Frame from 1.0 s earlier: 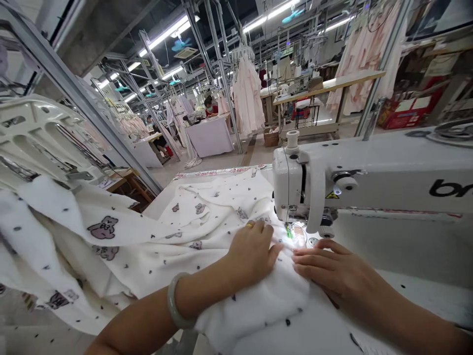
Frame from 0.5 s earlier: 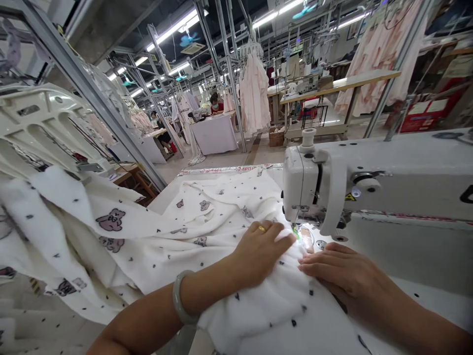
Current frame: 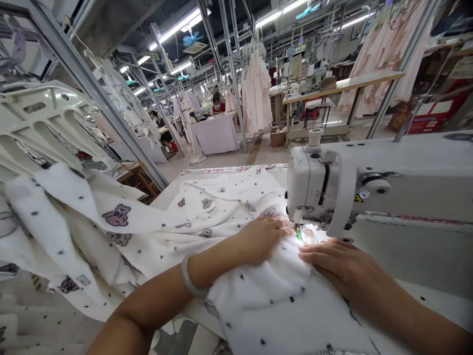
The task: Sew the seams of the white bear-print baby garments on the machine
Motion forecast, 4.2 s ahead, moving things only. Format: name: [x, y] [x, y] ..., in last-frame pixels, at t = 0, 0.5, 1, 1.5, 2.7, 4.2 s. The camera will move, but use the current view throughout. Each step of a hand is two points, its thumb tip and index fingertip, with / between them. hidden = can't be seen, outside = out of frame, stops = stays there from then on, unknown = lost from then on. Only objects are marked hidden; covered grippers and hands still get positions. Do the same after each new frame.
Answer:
left hand: [275, 238]/[293, 236] [289, 257]/[294, 259] [299, 247]/[282, 246] [289, 247]/[284, 253] [292, 263]/[297, 262] [272, 251]/[281, 253]
right hand: [314, 259]/[300, 260] [317, 254]/[308, 254] [316, 260]/[306, 266] [317, 263]/[309, 271] [320, 265]/[303, 257] [324, 319]/[301, 313]

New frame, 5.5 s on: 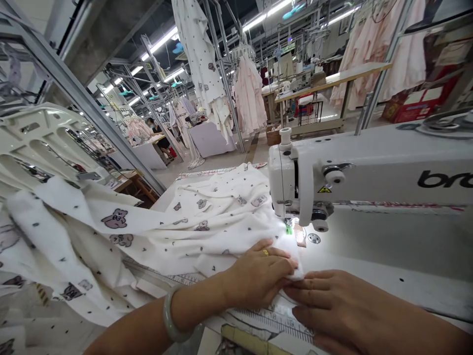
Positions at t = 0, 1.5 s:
left hand: [285, 280]/[296, 274] [286, 259]/[282, 259]
right hand: [314, 336]/[295, 334] [304, 270]/[304, 278]

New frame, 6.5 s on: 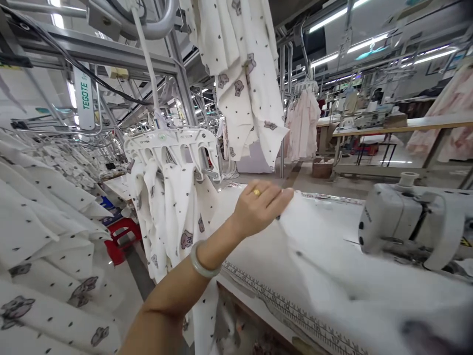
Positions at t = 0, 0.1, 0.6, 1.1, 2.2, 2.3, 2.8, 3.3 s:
small ruffled bear-print garment piece: [347, 281] [294, 285] [287, 282] [294, 258] [302, 249] [301, 248] stops
left hand: [277, 201]/[288, 200] [264, 240]/[275, 245] [297, 225]/[306, 227] [330, 287]/[346, 287] [352, 281]/[375, 287] [352, 280]/[374, 287] [351, 280]/[371, 287] [347, 276]/[371, 286]

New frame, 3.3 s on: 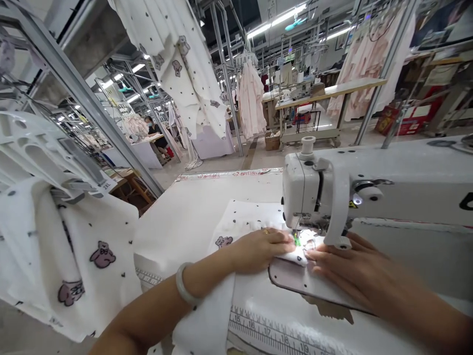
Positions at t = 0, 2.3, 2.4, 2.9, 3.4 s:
small ruffled bear-print garment piece: [236, 233] [237, 278] [236, 279] [255, 298] [254, 315]
left hand: [278, 250]/[296, 252] [242, 210]/[244, 202] [257, 234]/[255, 226] [282, 253]/[283, 242] [287, 279]/[300, 270]
right hand: [317, 268]/[307, 264] [312, 268]/[301, 254] [312, 269]/[301, 260] [311, 296]/[297, 286] [311, 281]/[294, 269]

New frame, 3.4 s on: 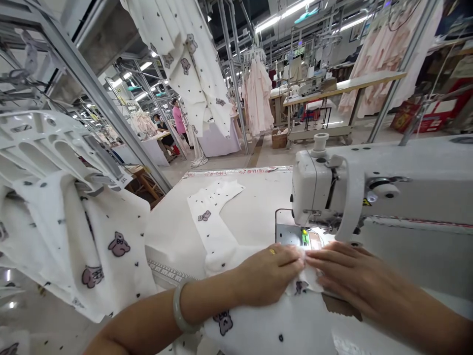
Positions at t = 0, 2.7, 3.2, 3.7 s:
small ruffled bear-print garment piece: [262, 308] [263, 266] [250, 243] [264, 260]
left hand: [295, 275]/[309, 267] [286, 238]/[301, 239] [227, 216]/[229, 212] unknown
right hand: [321, 278]/[302, 266] [327, 262]/[314, 255] [316, 271]/[312, 264] [313, 319]/[303, 293]

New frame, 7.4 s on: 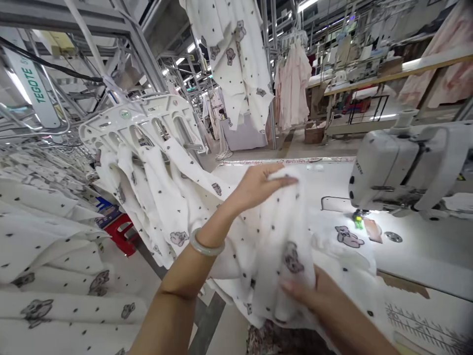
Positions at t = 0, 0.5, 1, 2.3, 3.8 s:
large white bear-print garment: [255, 242] [269, 241] [254, 234] [257, 221] [254, 223]
left hand: [301, 179]/[285, 189] [272, 165]/[269, 162] unknown

